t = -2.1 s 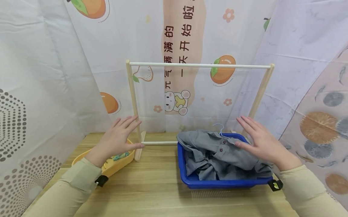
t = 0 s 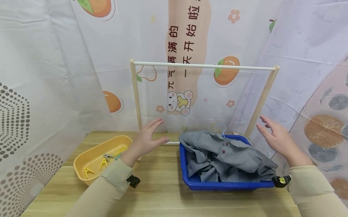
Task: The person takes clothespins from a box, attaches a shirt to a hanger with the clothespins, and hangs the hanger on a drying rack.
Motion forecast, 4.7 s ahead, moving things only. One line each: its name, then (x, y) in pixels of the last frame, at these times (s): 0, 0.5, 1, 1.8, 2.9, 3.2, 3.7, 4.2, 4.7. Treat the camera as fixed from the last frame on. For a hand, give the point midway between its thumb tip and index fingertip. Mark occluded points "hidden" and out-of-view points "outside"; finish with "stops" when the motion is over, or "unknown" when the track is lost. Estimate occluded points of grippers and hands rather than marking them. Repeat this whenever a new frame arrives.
left hand: (164, 130) (168, 130) (171, 132) (176, 136) (182, 142) (182, 143) stops
right hand: (261, 121) (262, 126) (260, 134) (262, 147) (264, 160) (264, 162) (265, 162) (262, 161) (261, 162)

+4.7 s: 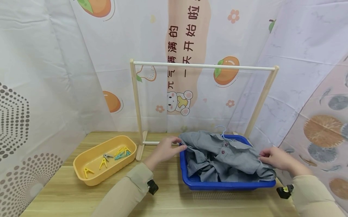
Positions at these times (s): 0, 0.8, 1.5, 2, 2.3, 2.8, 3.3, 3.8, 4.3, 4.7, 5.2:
gray button-up shirt: (224, 156) (224, 156) (223, 156) (223, 156) (223, 155) (223, 156) (223, 155) (223, 155) (222, 153) (221, 152) (219, 149)
light blue hanger: (223, 135) (222, 135) (221, 135) (221, 134) (222, 132) (222, 133) (222, 128) (221, 133) (220, 125) (217, 120) (213, 115)
right hand: (261, 162) (261, 162) (260, 160) (259, 157) (254, 153) (259, 155) (261, 151) (259, 154) (261, 147) (259, 143) (258, 142)

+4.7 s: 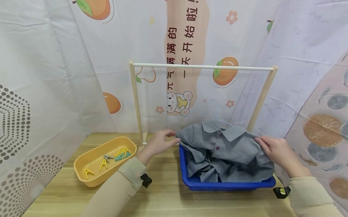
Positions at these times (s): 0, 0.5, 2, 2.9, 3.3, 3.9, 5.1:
gray button-up shirt: (221, 152) (219, 149) (212, 140) (205, 134) (195, 130) (185, 135) (184, 139)
light blue hanger: (216, 121) (212, 115) (203, 100) (196, 90) (190, 84) (176, 93) (174, 101)
left hand: (176, 138) (174, 135) (146, 127) (126, 123) (116, 122) (104, 127) (102, 147)
right hand: (258, 143) (257, 142) (251, 128) (245, 119) (238, 113) (220, 120) (219, 123)

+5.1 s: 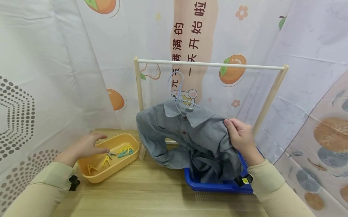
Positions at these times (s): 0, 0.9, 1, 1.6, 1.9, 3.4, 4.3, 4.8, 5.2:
yellow clothespin: (91, 169) (91, 169) (91, 169) (95, 169) (95, 168) (98, 164) (99, 160) (98, 155) (98, 150)
left hand: (106, 144) (96, 163) (96, 165) (91, 170) (91, 170) (96, 169) (97, 166) (98, 159) (98, 154)

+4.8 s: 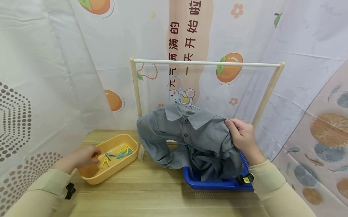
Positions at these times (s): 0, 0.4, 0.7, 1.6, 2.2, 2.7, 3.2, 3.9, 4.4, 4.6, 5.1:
yellow clothespin: (97, 157) (96, 151) (96, 146) (98, 136) (102, 129) (108, 125) (115, 120) (125, 117) (130, 116) (133, 117) (139, 115)
left hand: (96, 160) (97, 155) (97, 150) (97, 137) (98, 130) (103, 125) (110, 121) (120, 117) (124, 116) (127, 116) (133, 114)

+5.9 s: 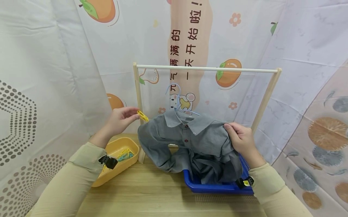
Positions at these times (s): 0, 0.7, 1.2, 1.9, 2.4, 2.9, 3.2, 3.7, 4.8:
yellow clothespin: (143, 116) (143, 116) (144, 117) (146, 118) (147, 119) (149, 122) (149, 121) (148, 117) (147, 116)
right hand: (225, 128) (225, 128) (225, 128) (225, 128) (224, 128) (225, 127) (225, 128) (223, 131) (227, 137)

